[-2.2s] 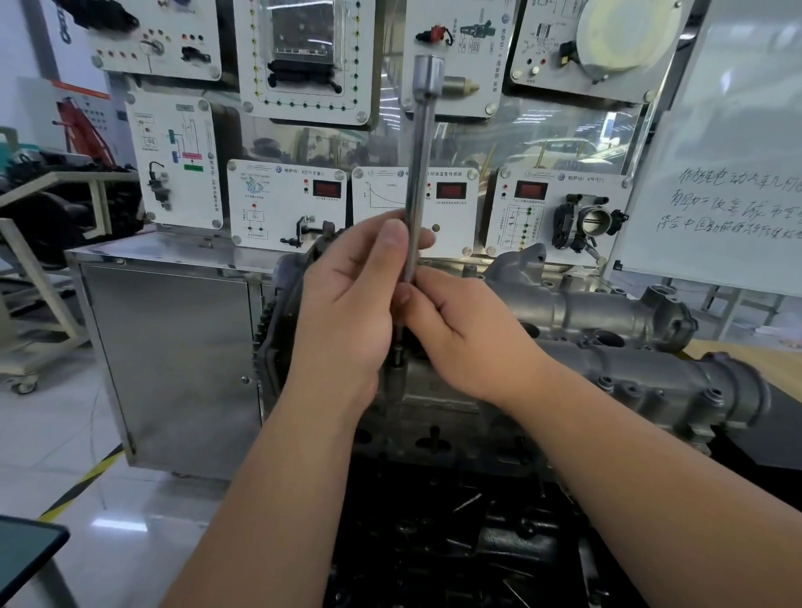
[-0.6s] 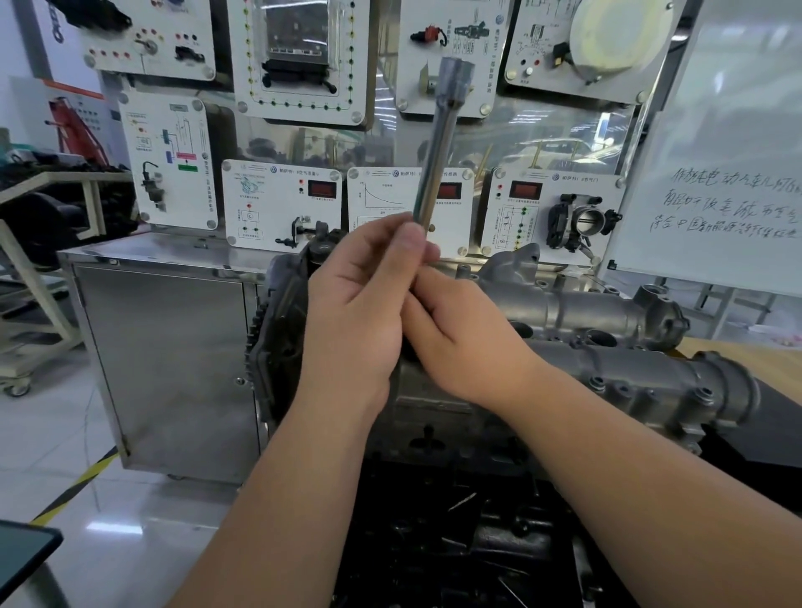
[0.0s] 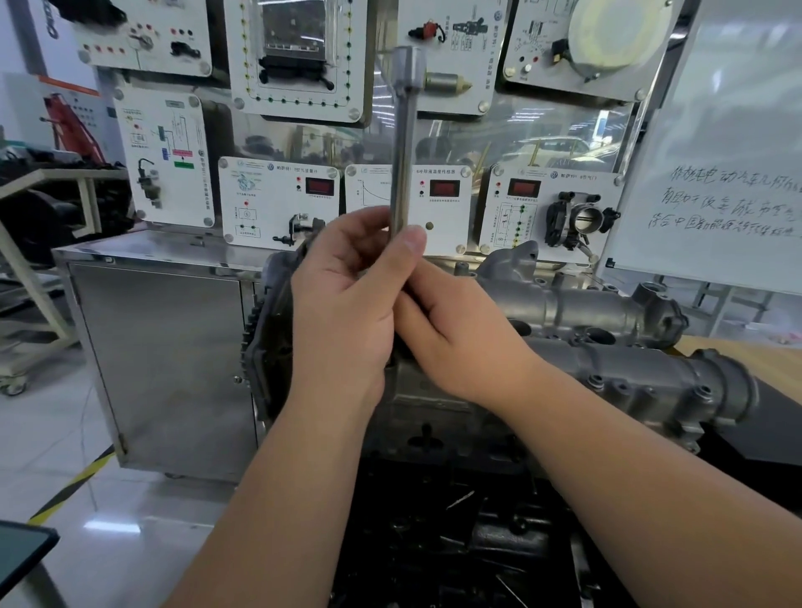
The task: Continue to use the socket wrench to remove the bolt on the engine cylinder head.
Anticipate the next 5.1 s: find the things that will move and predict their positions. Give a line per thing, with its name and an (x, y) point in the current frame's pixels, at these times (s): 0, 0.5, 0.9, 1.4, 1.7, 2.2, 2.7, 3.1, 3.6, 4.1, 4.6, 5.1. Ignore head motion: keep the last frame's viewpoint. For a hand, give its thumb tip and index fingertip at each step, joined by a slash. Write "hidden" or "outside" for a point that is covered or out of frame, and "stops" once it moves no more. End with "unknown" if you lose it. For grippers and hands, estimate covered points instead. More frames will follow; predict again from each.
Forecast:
long chrome socket wrench extension: (400, 194) (423, 197) (407, 191) (412, 193) (418, 195) (415, 192) (415, 191) (394, 191) (417, 191) (408, 188) (407, 189) (417, 191)
left hand: (412, 226)/(403, 218) (429, 228)/(426, 228) (419, 235)/(414, 229) (413, 229)/(421, 219) (400, 221)/(439, 228) (398, 228)/(426, 227) (400, 226)/(424, 226) (407, 238)/(387, 229) (425, 238)/(413, 237) (392, 233)/(416, 235) (388, 227)/(423, 233) (397, 225)/(434, 232)
right hand: (383, 283)/(389, 304) (391, 282)/(396, 322) (379, 284)/(391, 301) (382, 285)/(389, 311) (385, 280)/(394, 314) (383, 290)/(394, 322) (382, 285)/(391, 319) (376, 289)/(390, 313) (382, 287)/(393, 322) stops

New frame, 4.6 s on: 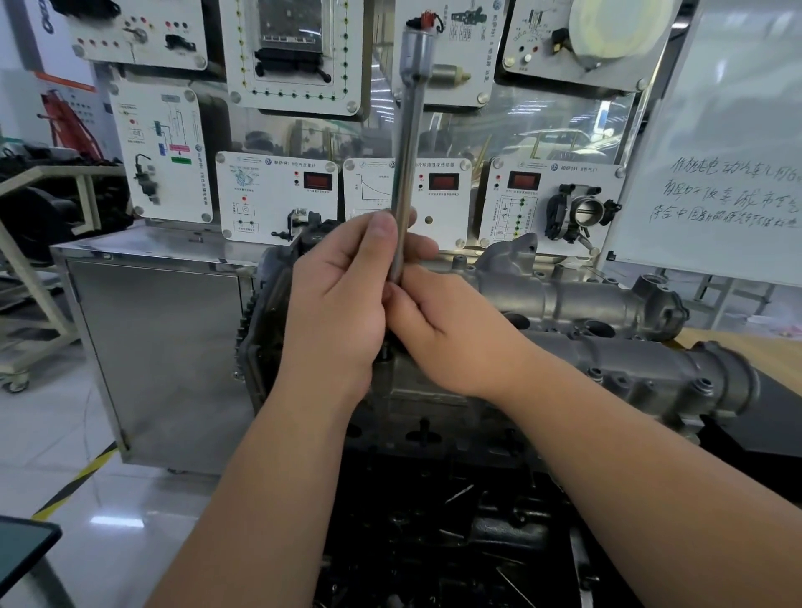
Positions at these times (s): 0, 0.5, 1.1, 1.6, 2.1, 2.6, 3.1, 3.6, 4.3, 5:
long chrome socket wrench extension: (402, 179) (412, 181) (406, 181) (402, 179) (389, 180) (414, 180) (396, 177) (409, 178) (238, 176) (273, 229)
long dark bolt: (386, 353) hidden hidden (386, 353) (383, 353) hidden hidden hidden hidden (387, 312)
left hand: (383, 219)/(419, 224) (391, 217)/(430, 223) (386, 225)/(424, 222) (384, 223)/(421, 222) (391, 226)/(391, 224) (412, 233)/(412, 230) (419, 240)/(392, 228) (419, 242)/(408, 230) (269, 190)/(263, 211) (290, 201)/(328, 232)
right hand: (377, 285)/(389, 316) (378, 280)/(389, 316) (370, 282)/(389, 316) (377, 282)/(385, 314) (376, 284)/(387, 311) (378, 281)/(397, 321) (376, 284)/(391, 322) (378, 287)/(385, 319) (375, 335)/(368, 338) (374, 275)/(380, 280)

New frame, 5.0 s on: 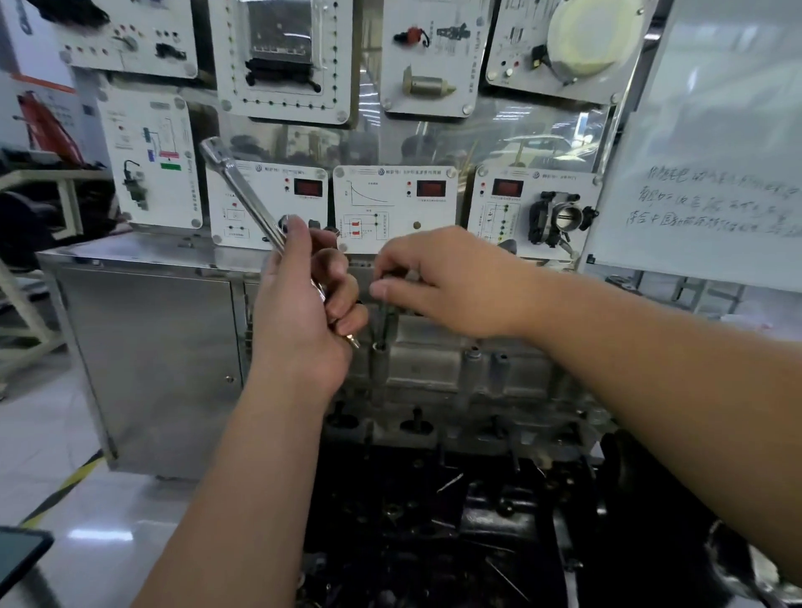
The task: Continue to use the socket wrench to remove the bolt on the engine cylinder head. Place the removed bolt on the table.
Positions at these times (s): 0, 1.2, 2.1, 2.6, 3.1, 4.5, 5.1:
long chrome socket wrench extension: (278, 241) hidden hidden hidden hidden (474, 223) (494, 227)

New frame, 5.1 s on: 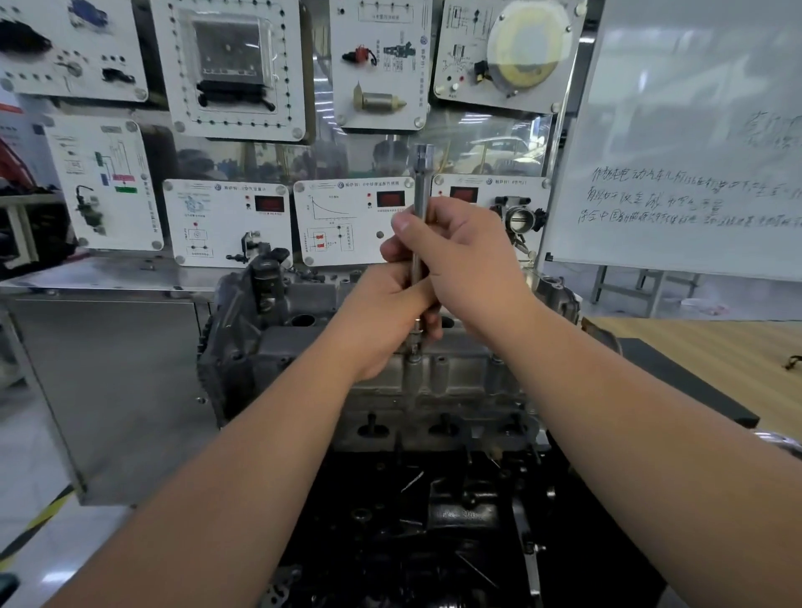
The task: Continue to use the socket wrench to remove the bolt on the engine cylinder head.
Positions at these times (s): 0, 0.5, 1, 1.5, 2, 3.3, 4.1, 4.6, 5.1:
left hand: (442, 278)/(442, 305) (451, 284)/(444, 321) (433, 294)/(445, 328) (417, 290)/(446, 292) (430, 295)/(436, 299) (419, 301)/(438, 299) (419, 305)/(436, 298) (416, 303)/(437, 311) (417, 302)/(435, 312)
right hand: (397, 220)/(395, 233) (431, 162)/(452, 177) (394, 193)/(393, 223) (401, 264)/(386, 297) (403, 262)/(389, 280) (412, 263)/(380, 258) (404, 267)/(381, 284) (407, 271)/(397, 295) (402, 270)/(377, 267)

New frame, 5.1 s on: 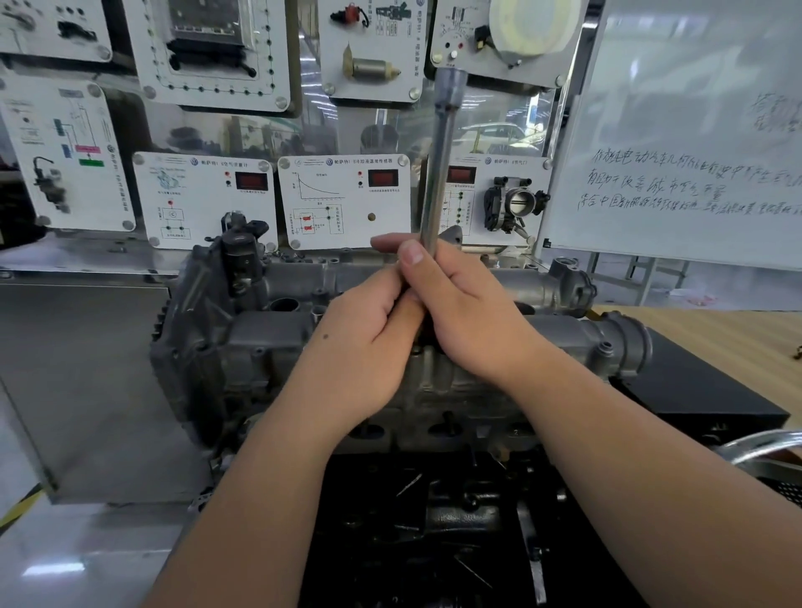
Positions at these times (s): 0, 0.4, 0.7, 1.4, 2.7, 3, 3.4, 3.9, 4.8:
long chrome socket wrench extension: (432, 204) (439, 205) (439, 208) (423, 199) (449, 207) (430, 203) (422, 203) (438, 206) (447, 203)
left hand: (420, 280)/(441, 294) (424, 289)/(432, 289) (427, 290)/(436, 289) (417, 283)/(439, 284) (431, 280)/(439, 276) (420, 276)/(440, 279) (424, 275)/(450, 271) (434, 267)/(452, 270) (433, 277)/(440, 274)
right hand: (402, 241)/(371, 240) (398, 244)/(370, 268) (406, 238)/(362, 269) (399, 243)/(366, 235) (407, 237)/(384, 224) (409, 235)/(373, 215) (405, 242)/(377, 236) (421, 233)/(396, 235) (409, 242)/(386, 237)

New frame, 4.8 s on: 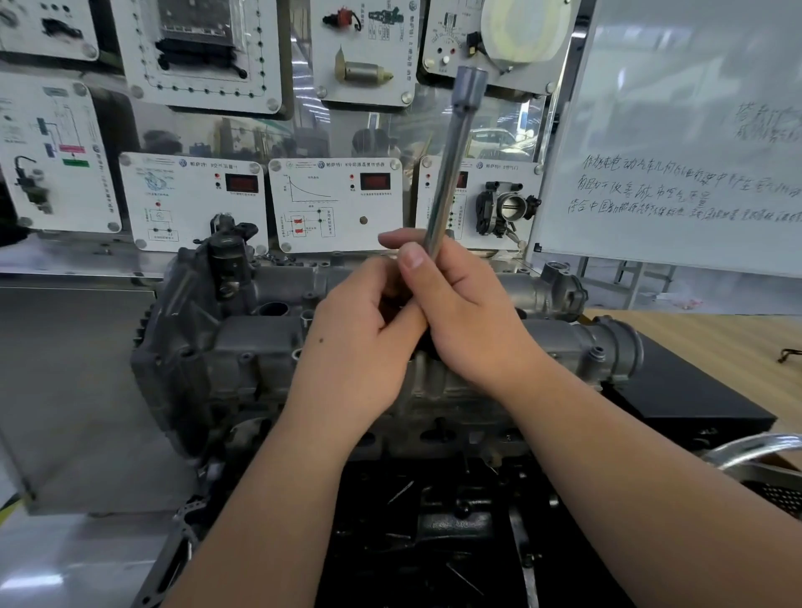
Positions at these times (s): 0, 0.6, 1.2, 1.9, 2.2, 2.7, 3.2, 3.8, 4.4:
long chrome socket wrench extension: (440, 207) (427, 203) (420, 202) (413, 199) (433, 202) (433, 199) (424, 192) (428, 190) (416, 193)
left hand: (425, 281)/(433, 278) (426, 273)/(433, 270) (417, 271)/(441, 268) (413, 269)/(432, 262) (424, 275)/(441, 267) (428, 278)/(418, 285) (421, 275)/(424, 277) (426, 281)/(427, 279) (415, 273)/(429, 276)

